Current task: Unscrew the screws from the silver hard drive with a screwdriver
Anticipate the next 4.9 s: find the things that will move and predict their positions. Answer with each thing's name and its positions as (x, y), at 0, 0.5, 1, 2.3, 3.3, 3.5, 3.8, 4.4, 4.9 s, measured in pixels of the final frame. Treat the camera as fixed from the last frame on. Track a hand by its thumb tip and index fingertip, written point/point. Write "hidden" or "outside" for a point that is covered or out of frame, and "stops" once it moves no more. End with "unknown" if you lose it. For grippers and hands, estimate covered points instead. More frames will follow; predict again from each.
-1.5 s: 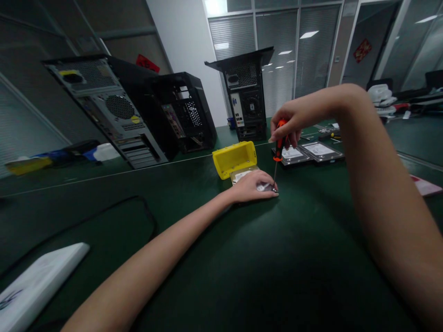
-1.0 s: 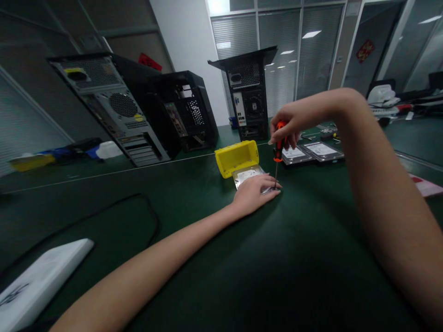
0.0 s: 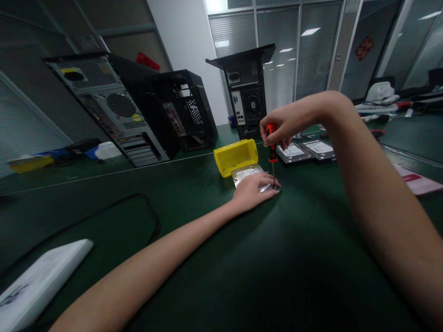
right hand: (265, 147)/(265, 145) (262, 149)/(265, 146) (257, 137)/(263, 145) (254, 128)/(266, 146) (252, 131)/(262, 144) (254, 134)/(259, 145) (253, 135)/(267, 147) (252, 129)/(265, 146) (253, 131)/(266, 145)

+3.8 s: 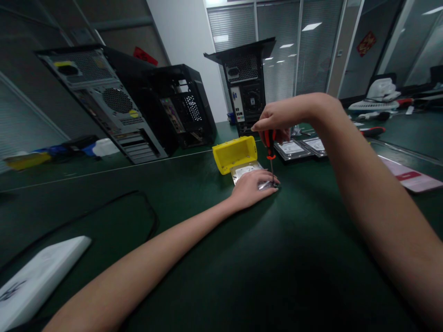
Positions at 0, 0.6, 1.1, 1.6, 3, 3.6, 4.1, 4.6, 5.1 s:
right hand: (252, 131)/(266, 143) (251, 125)/(264, 142) (251, 127)/(265, 142) (249, 134)/(249, 143) (257, 137)/(254, 139) (250, 136)/(259, 141) (260, 133)/(258, 139) (254, 136)/(261, 141) (251, 126)/(269, 144)

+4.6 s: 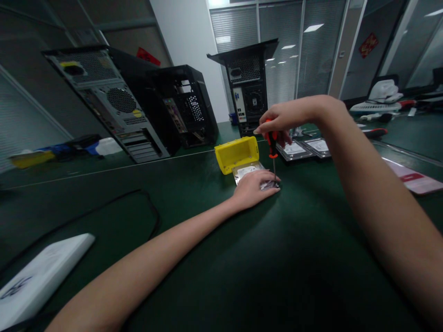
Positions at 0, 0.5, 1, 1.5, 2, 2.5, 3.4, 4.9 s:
right hand: (257, 136)/(263, 141) (254, 126)/(271, 144) (266, 129)/(267, 136) (257, 133)/(259, 137) (255, 131)/(264, 136) (258, 121)/(267, 136) (253, 130)/(268, 139) (252, 127)/(275, 140)

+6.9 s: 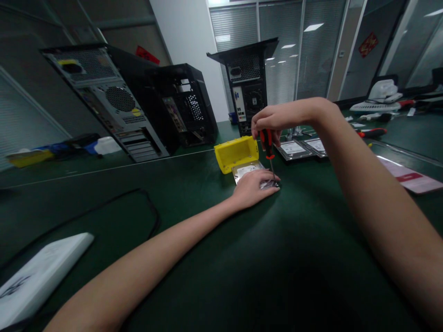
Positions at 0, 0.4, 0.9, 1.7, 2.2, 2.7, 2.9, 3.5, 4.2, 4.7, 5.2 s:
left hand: (279, 189)/(281, 182) (279, 188)/(281, 182) (275, 174)/(280, 182) (271, 167)/(279, 183) (274, 172)/(280, 182) (278, 182)/(281, 183) stops
right hand: (255, 130)/(254, 141) (249, 133)/(259, 140) (250, 125)/(262, 141) (254, 132)/(259, 143) (254, 132)/(253, 139) (254, 132)/(259, 139) (253, 128)/(256, 139) (254, 134)/(261, 140) (261, 125)/(271, 143) (253, 130)/(263, 138) (253, 127)/(265, 137)

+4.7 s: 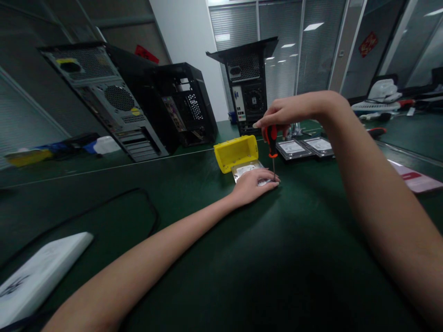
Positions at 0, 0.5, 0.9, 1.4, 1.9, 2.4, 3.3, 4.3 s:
right hand: (253, 129)/(263, 137) (254, 125)/(265, 136) (260, 124)/(258, 134) (252, 132)/(262, 130) (248, 130)/(263, 130) (257, 124)/(255, 133) (254, 133)/(271, 134) (262, 130)/(265, 137)

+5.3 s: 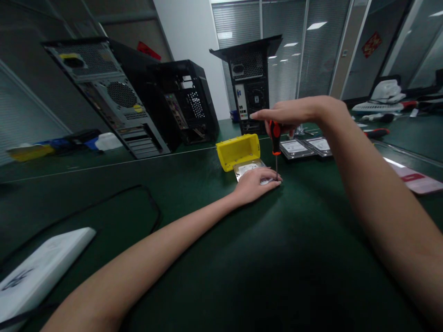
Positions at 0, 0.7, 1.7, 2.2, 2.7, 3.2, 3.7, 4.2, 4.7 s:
right hand: (257, 118)/(269, 134) (253, 126)/(271, 137) (257, 118)/(267, 138) (253, 128)/(262, 138) (254, 128)/(266, 136) (262, 126)/(263, 136) (255, 130)/(265, 138) (256, 132)/(267, 136) (261, 122)/(267, 137)

